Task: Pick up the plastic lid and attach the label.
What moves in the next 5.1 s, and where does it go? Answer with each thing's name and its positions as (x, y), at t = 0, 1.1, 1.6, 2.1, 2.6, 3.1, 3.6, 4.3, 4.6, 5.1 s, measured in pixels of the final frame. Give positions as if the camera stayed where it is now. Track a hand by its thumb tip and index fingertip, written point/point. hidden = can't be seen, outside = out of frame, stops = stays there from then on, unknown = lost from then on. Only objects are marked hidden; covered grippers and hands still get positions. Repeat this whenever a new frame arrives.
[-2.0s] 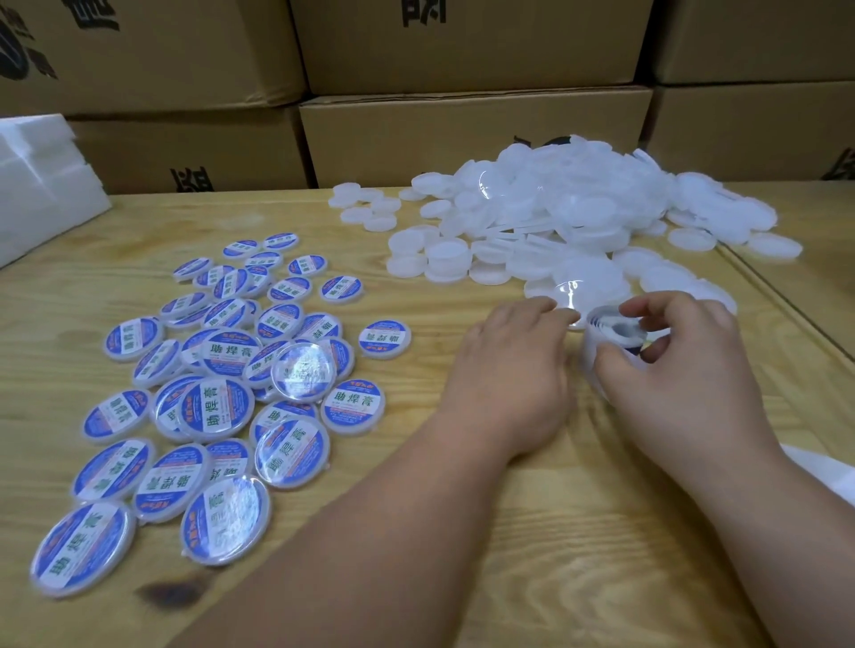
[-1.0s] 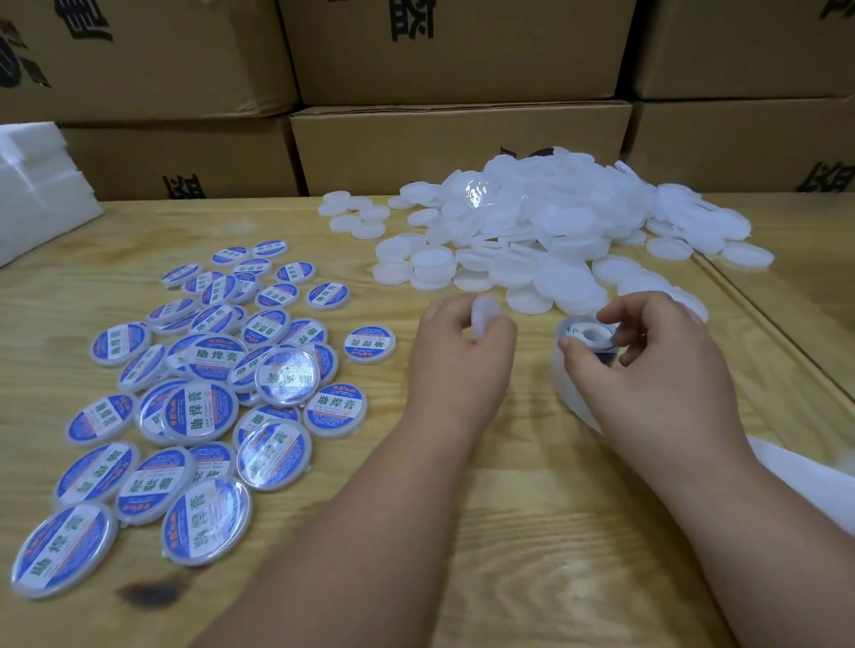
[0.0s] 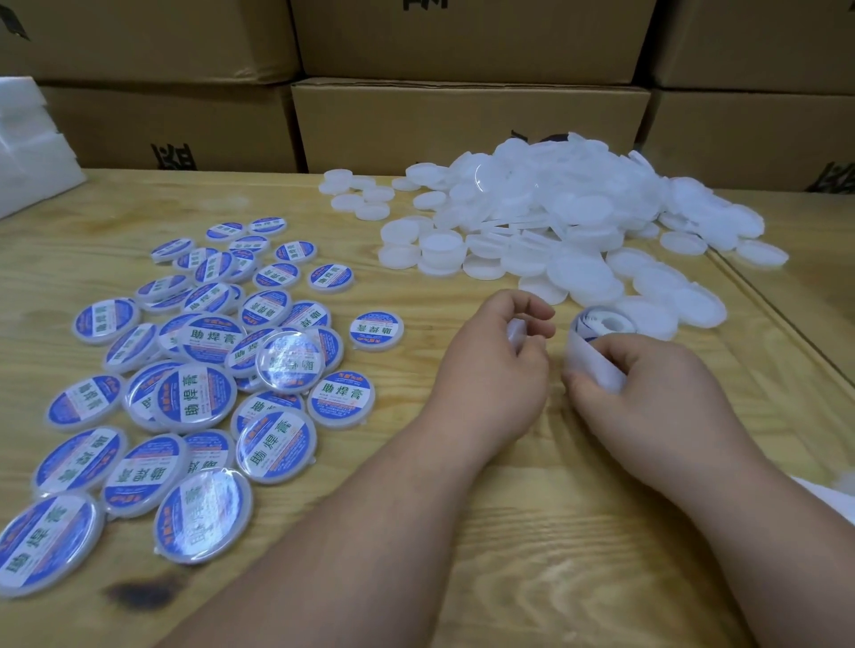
label roll with trailing backing strip: (603, 327) (614, 318) (616, 318) (611, 320) (610, 322) (619, 319) (624, 315) (609, 322) (612, 339) (612, 339)
round translucent plastic lid: (516, 333) (524, 338) (528, 339) (525, 339) (530, 341) (527, 342) (534, 345) (459, 306) (494, 324) (521, 324)
round blue and white label: hidden hidden hidden hidden hidden (587, 332) (590, 335) (520, 293) (563, 327) (562, 312)
left hand: (533, 336)/(554, 316) (569, 353)/(572, 310) (589, 355)/(575, 318) (579, 346)/(572, 320) (590, 353)/(576, 323) (586, 343)/(575, 326) (600, 347)/(587, 334) (481, 310)/(511, 286) (525, 330)/(561, 324) (498, 282)/(536, 279)
right hand: (570, 373)/(585, 393) (563, 343)/(572, 383) (578, 370)/(564, 376) (575, 361)/(578, 392) (576, 365)/(576, 381) (596, 361)/(572, 373) (582, 359)/(579, 360) (602, 341)/(601, 308) (587, 336)/(586, 322) (594, 316)/(589, 333)

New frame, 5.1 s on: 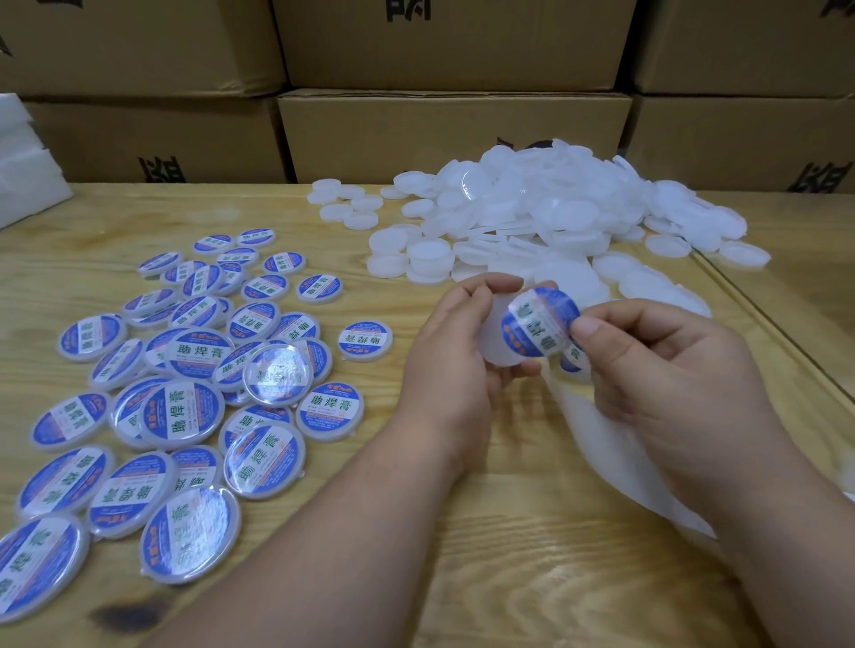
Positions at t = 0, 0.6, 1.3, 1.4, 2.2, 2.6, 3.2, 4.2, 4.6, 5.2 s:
label roll with trailing backing strip: (576, 358) (576, 358) (576, 358) (576, 358) (580, 345) (573, 343) (593, 341) (596, 327) (594, 320) (606, 320)
round translucent plastic lid: (502, 334) (520, 341) (444, 301) (436, 301) (293, 286) (324, 318) stops
round translucent plastic lid: (529, 295) (529, 295) (529, 295) (529, 295) (529, 295) (529, 295) (529, 295) (499, 358) (483, 330) (506, 344)
round blue and white label: (540, 322) (524, 341) (444, 301) (436, 301) (293, 286) (324, 317) stops
left hand: (482, 290)/(519, 287) (512, 340)/(541, 305) (481, 300)/(450, 268) (475, 284)/(441, 268) (309, 303)/(260, 265) (356, 288)/(276, 252) (514, 335)/(513, 285) (490, 309)/(512, 308) (531, 327)/(515, 320) (583, 357)/(540, 329)
right hand: (575, 323)/(571, 340) (561, 334)/(548, 352) (618, 303)/(595, 295) (641, 297)/(614, 293) (622, 313)/(596, 312) (631, 309)/(596, 301) (620, 313)/(596, 318) (540, 335)/(561, 347) (544, 373)/(554, 392) (549, 338)/(539, 372)

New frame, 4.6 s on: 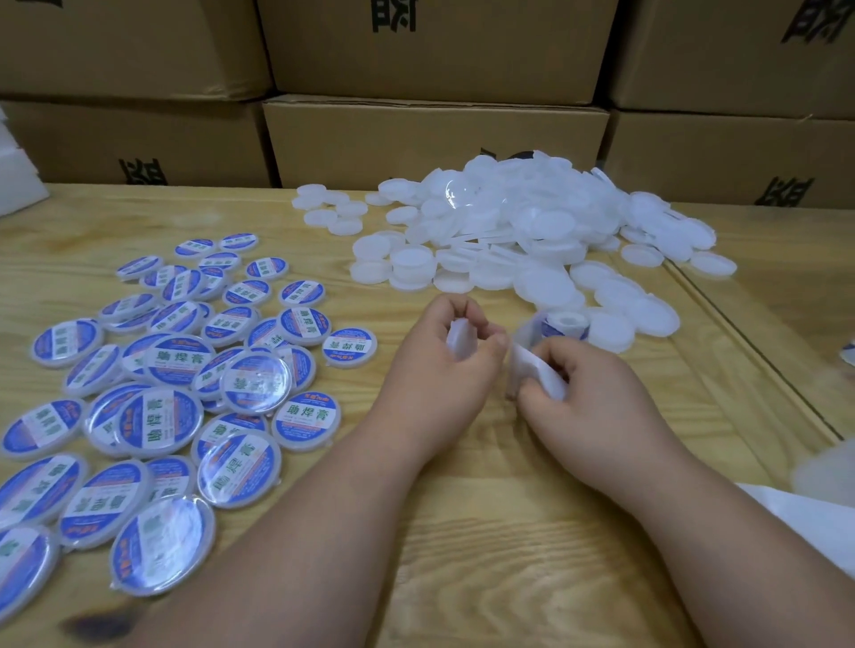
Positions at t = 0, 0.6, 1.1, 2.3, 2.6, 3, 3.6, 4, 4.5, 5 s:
round translucent plastic lid: (461, 338) (482, 352) (482, 353) (452, 337) (464, 350) (468, 361) (479, 338) (492, 346) (497, 348) (467, 332)
round blue and white label: hidden (543, 335) (539, 346) (518, 325) (520, 338) (518, 322) (511, 338) (497, 347) (500, 348) (468, 331)
left hand: (508, 335)/(492, 328) (556, 364)/(515, 337) (533, 355)/(526, 339) (485, 333)/(513, 326) (486, 338)/(520, 337) (465, 319)/(514, 323) (457, 295)/(501, 297) (483, 340)/(518, 311) (491, 298)/(528, 308) (514, 330)/(484, 304)
right hand: (520, 379)/(530, 397) (524, 346)/(515, 378) (531, 370)/(539, 376) (538, 343)/(540, 339) (545, 336)/(544, 332) (544, 348)/(551, 354) (541, 343)/(561, 340) (521, 348)/(546, 336) (521, 349)/(542, 340) (565, 324)/(560, 336)

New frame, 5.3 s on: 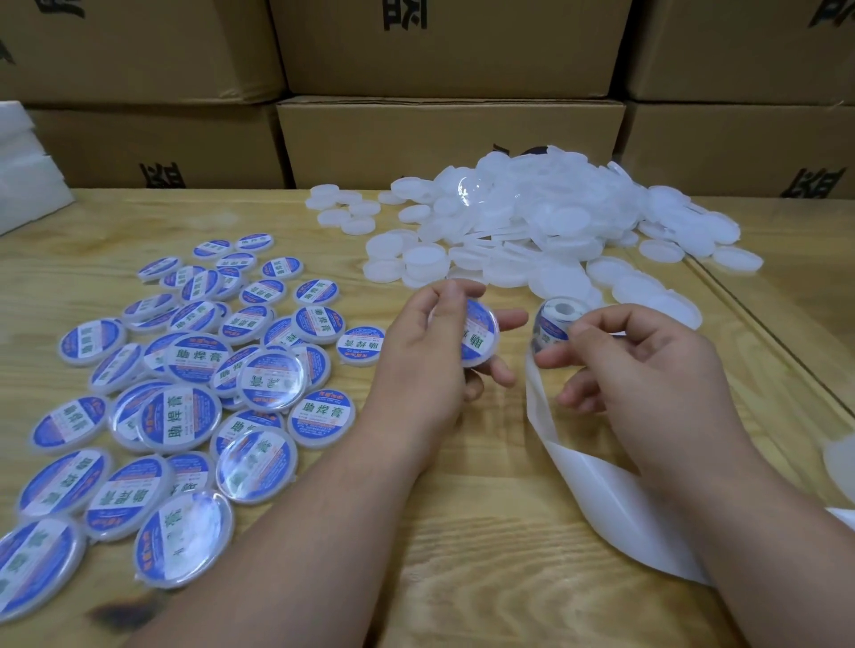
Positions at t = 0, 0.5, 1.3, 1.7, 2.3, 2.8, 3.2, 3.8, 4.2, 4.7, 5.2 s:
label roll with trailing backing strip: (558, 325) (544, 332) (549, 328) (560, 325) (576, 326) (570, 325) (566, 324) (565, 319) (561, 318) (559, 319) (573, 325)
round translucent plastic lid: (473, 333) (354, 303) (259, 390) stops
round translucent plastic lid: (425, 257) (425, 257) (425, 257) (425, 257) (438, 256) (456, 290) (477, 330) (500, 354) (503, 352) (498, 348) (505, 353)
round blue and white label: (474, 333) (355, 303) (259, 390) stops
left hand: (461, 281)/(483, 291) (343, 288)/(338, 272) (447, 358)/(474, 320) (453, 295)/(443, 249) (447, 265)/(439, 272) (472, 308)/(460, 263) (486, 328)/(496, 305) (502, 372)/(547, 304) (542, 352)/(542, 295) (555, 348)/(543, 318) (558, 346)/(549, 340)
right hand: (577, 323)/(569, 336) (571, 328)/(562, 338) (577, 325)/(567, 328) (581, 329)/(575, 337) (582, 327)/(579, 347) (560, 331)/(555, 354) (559, 324)/(563, 325) (549, 333)/(545, 347) (573, 383)/(546, 368) (572, 386)/(518, 351) (566, 378)/(522, 364)

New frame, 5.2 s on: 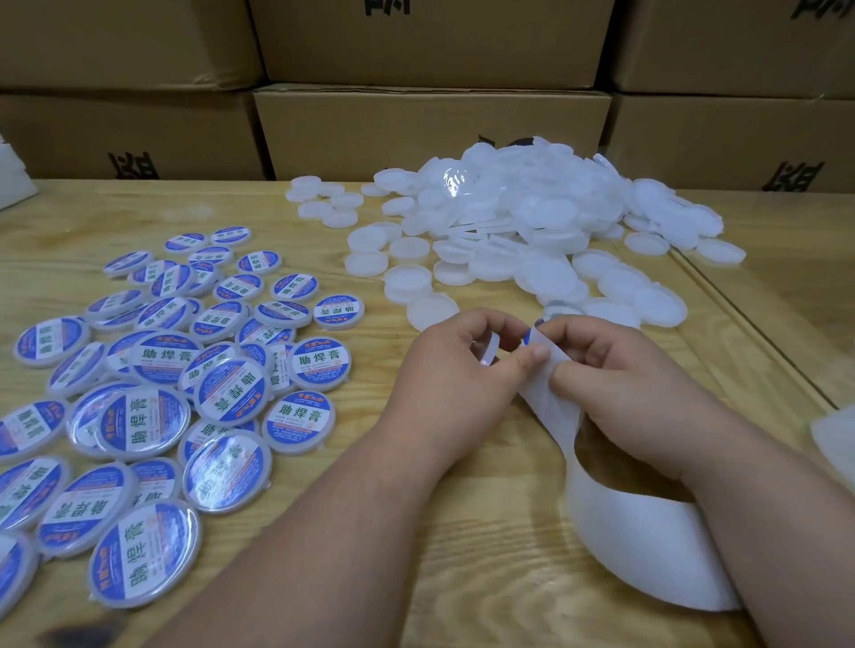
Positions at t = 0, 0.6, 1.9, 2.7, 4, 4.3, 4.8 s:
label roll with trailing backing strip: (558, 319) (542, 327) (549, 310) stops
round translucent plastic lid: (489, 349) (450, 319) (481, 335) (492, 339) (388, 289) (333, 293) (321, 438)
round blue and white label: (528, 337) (499, 321) (481, 339) (495, 341) (384, 289) (329, 294) (321, 438)
left hand: (543, 341)/(534, 335) (479, 315)/(501, 295) (464, 322)/(497, 301) (483, 328)/(509, 304) (333, 269)/(413, 293) (344, 290)/(372, 264) (408, 270)/(449, 273)
right hand: (551, 374)/(507, 359) (541, 328)/(542, 299) (507, 344)/(507, 366) (517, 349)/(517, 366) (541, 335)/(515, 332) (540, 337)/(513, 332) (534, 336)/(516, 335)

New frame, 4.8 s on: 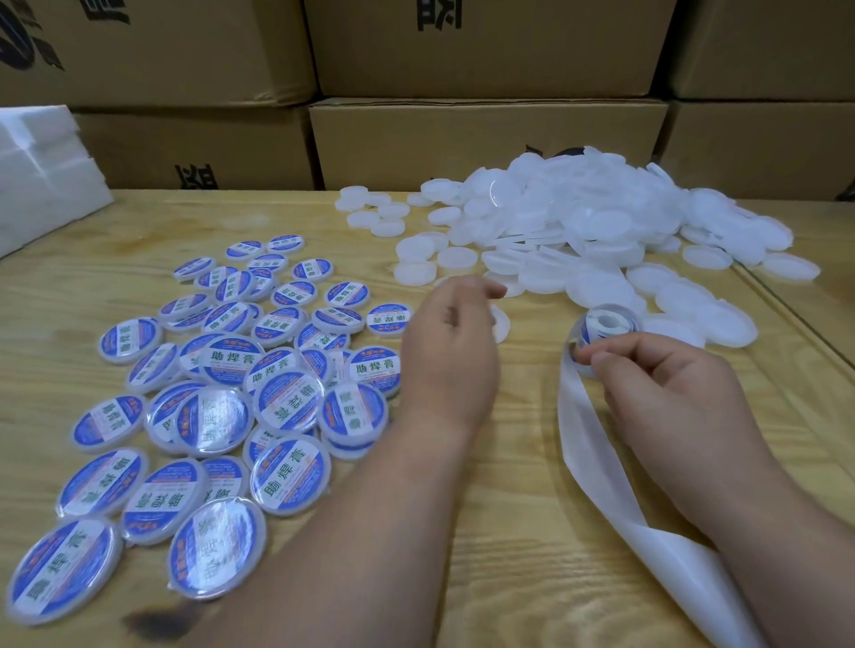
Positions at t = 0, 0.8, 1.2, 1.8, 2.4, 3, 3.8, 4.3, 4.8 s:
label roll with trailing backing strip: (608, 330) (615, 330) (627, 324) (629, 326) (627, 329) (632, 326) (624, 314) (613, 321) (613, 321)
round translucent plastic lid: (498, 323) (527, 359) (534, 355) (547, 348) (554, 353) (553, 353) (533, 338) (513, 324) (539, 349)
round blue and white label: hidden hidden hidden hidden hidden (601, 342) (570, 344) (569, 311) (601, 330)
left hand: (468, 283)/(508, 287) (542, 361)/(529, 313) (531, 306)/(552, 303) (593, 352)/(573, 327) (562, 359)/(588, 339) (590, 355)/(588, 318) (550, 336)/(568, 326) (541, 317)/(564, 307) (511, 306)/(548, 287)
right hand: (595, 353)/(578, 351) (552, 374)/(586, 390) (588, 387)/(586, 326) (578, 373)/(566, 357) (583, 375)/(568, 361) (583, 358)/(569, 366) (613, 383)/(573, 353) (602, 345)/(606, 314) (609, 337)/(616, 343)

